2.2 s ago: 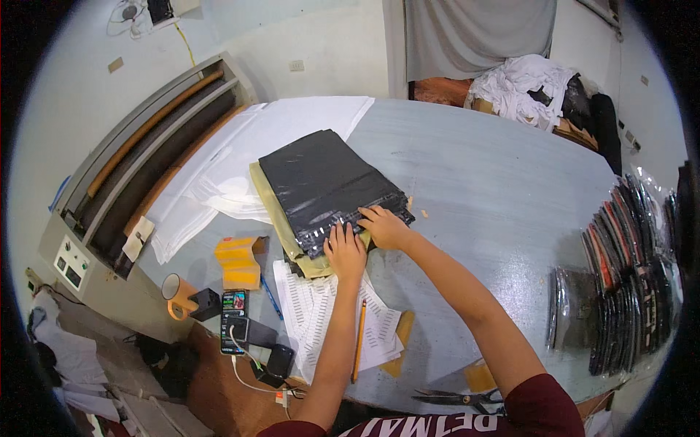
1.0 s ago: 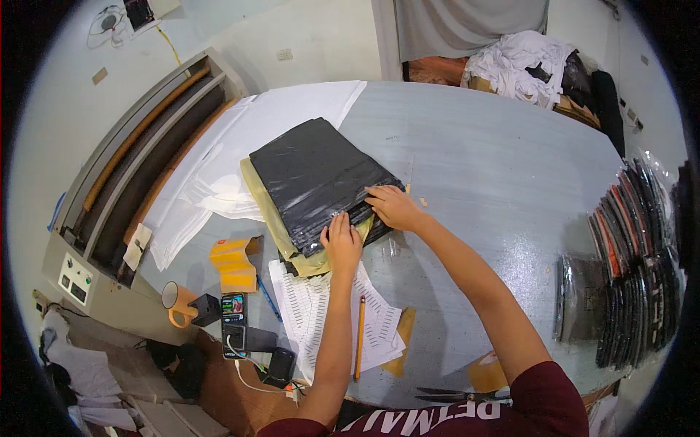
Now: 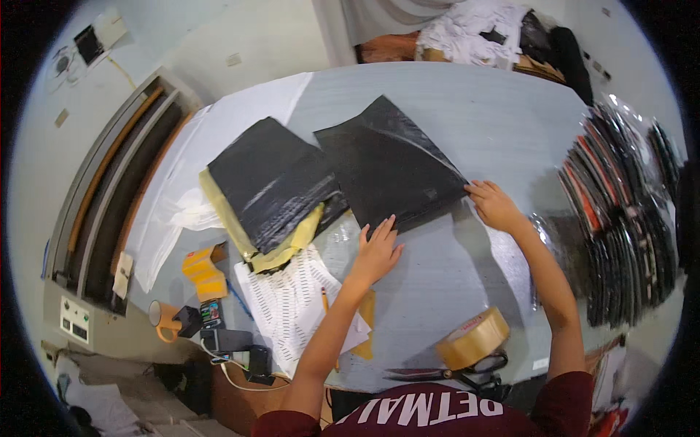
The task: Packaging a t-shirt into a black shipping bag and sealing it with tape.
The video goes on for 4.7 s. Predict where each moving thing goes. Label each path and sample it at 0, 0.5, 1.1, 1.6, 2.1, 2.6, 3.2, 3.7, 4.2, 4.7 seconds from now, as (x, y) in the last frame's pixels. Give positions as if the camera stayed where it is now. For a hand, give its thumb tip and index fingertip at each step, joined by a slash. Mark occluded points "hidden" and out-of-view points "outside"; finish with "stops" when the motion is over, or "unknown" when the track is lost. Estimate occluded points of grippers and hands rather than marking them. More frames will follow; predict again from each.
black plastic shipping bag: (388, 166) (475, 221) (470, 242) (492, 260) stops
roll of tan packing tape: (472, 339) (472, 339) (472, 339) (472, 339) (472, 339) (472, 335) (506, 343) (559, 343) (576, 334) (577, 334)
black-handled scissors: (451, 374) (451, 374) (451, 374) (451, 374) (452, 370) (455, 369) (560, 345) (583, 341) (593, 341) (595, 344)
left hand: (401, 246)/(394, 233) (411, 295)/(424, 286) (418, 319)/(433, 299) (427, 318)/(438, 298) (451, 372)/(443, 317) (454, 370)/(452, 328) (484, 373)/(482, 336) (537, 371)/(538, 336) (550, 353)/(557, 322) (535, 323)/(558, 307)
right hand: (478, 204)/(470, 194) (515, 297)/(514, 287) (500, 302)/(501, 286) (522, 316)/(518, 289) (480, 362)/(493, 358) (471, 378)/(467, 362) (567, 354)/(571, 338) (590, 348)/(592, 334) (597, 353)/(601, 340) (552, 360)/(548, 360)

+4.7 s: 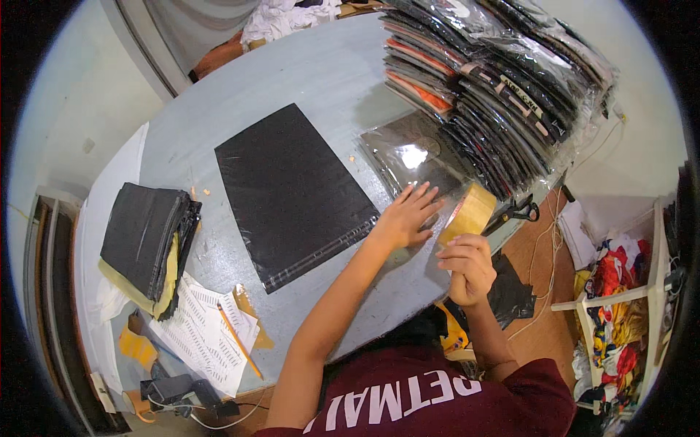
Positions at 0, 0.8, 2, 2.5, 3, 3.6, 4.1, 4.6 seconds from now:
camouflage t-shirt in clear wrap: (413, 162) (320, 139) (311, 254) (305, 255) (305, 253) (289, 239) (333, 286) (315, 293)
left hand: (429, 231)/(443, 202) (262, 16)/(296, 31) (289, 267)/(291, 256) (289, 286)/(265, 276) (328, 309)/(275, 281) (215, 255)/(209, 216) (260, 268)/(264, 264) (274, 278)/(273, 270)
right hand: (452, 260)/(444, 262) (370, 212)/(340, 211) (359, 197)/(368, 208) (372, 236)/(381, 232) (385, 252)/(399, 250) (425, 180)/(398, 184) (349, 384)/(351, 381) (269, 265)/(265, 252)

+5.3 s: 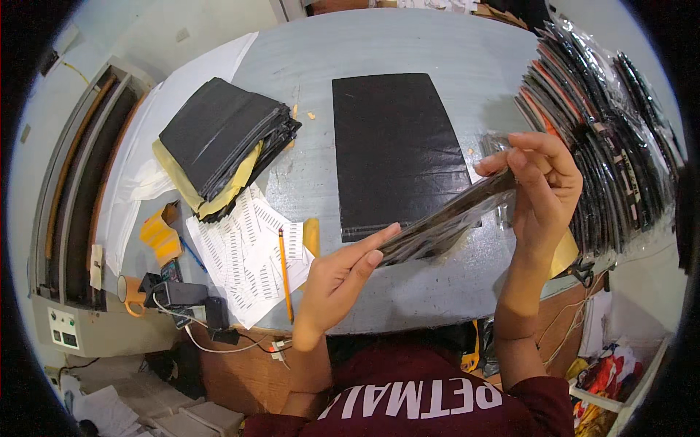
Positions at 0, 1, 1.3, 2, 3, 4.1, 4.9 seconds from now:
camouflage t-shirt in clear wrap: (446, 221) (452, 229) (405, 230) (368, 189) (404, 242) (412, 258) (412, 258)
left hand: (382, 254)/(388, 225) (371, 286)/(389, 250) (384, 239)/(388, 227) (293, 218)/(305, 202) (330, 227)/(339, 232) (357, 226)/(389, 204) (345, 228)/(359, 206)
right hand: (515, 154)/(508, 132) (526, 159)/(527, 135) (406, 174)/(387, 146) (459, 171)/(459, 184) (480, 239)/(483, 248) (480, 224)/(439, 203) (490, 226)/(465, 206)

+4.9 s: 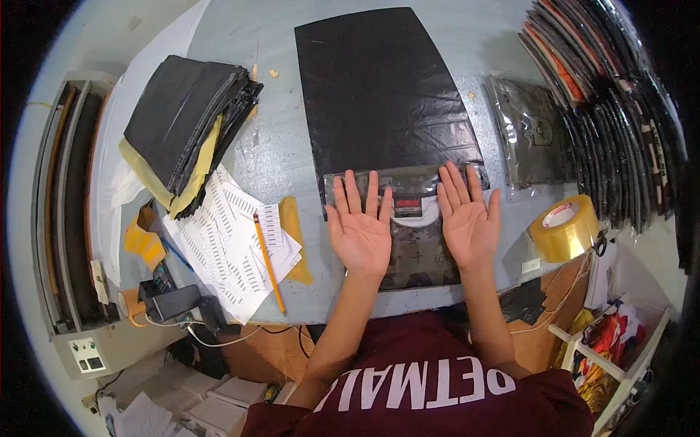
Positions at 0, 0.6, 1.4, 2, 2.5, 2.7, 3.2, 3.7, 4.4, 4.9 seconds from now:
left hand: (326, 204)/(341, 173) (417, 231)/(408, 194) (398, 219)/(361, 181) (374, 218)/(347, 191) (370, 216)/(338, 187) (374, 218)/(349, 185) (364, 220)/(336, 193) (368, 266)/(369, 218) (336, 251)/(341, 229) (422, 286)/(425, 242)
right hand: (499, 188)/(468, 164) (444, 207)/(440, 178) (438, 205)/(462, 165) (443, 208)/(469, 168) (442, 205)/(472, 164) (440, 206)/(467, 163) (446, 201)/(484, 163) (467, 248)/(464, 233) (465, 245)/(461, 234) (448, 287)/(436, 250)

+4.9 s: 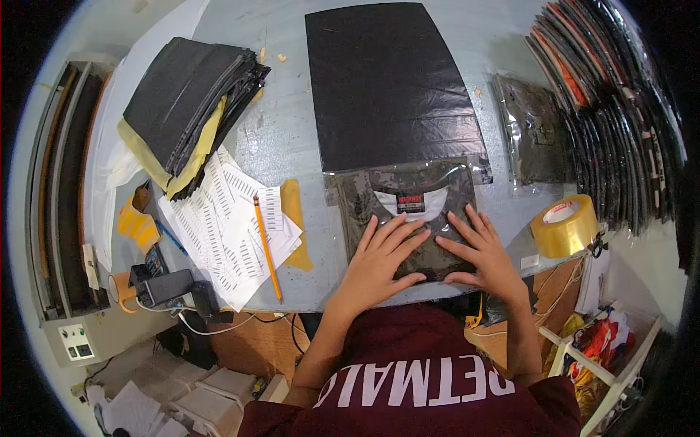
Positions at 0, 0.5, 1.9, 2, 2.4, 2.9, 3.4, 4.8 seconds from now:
left hand: (422, 277)/(427, 231) (440, 260)/(430, 245) (448, 253)/(428, 245) unknown
right hand: (447, 279)/(437, 240) (461, 273)/(450, 243) (449, 284)/(446, 274) (448, 283)/(445, 273) (450, 281)/(445, 272) (449, 279)/(446, 272) (448, 281)/(447, 274) (460, 280)/(462, 271)

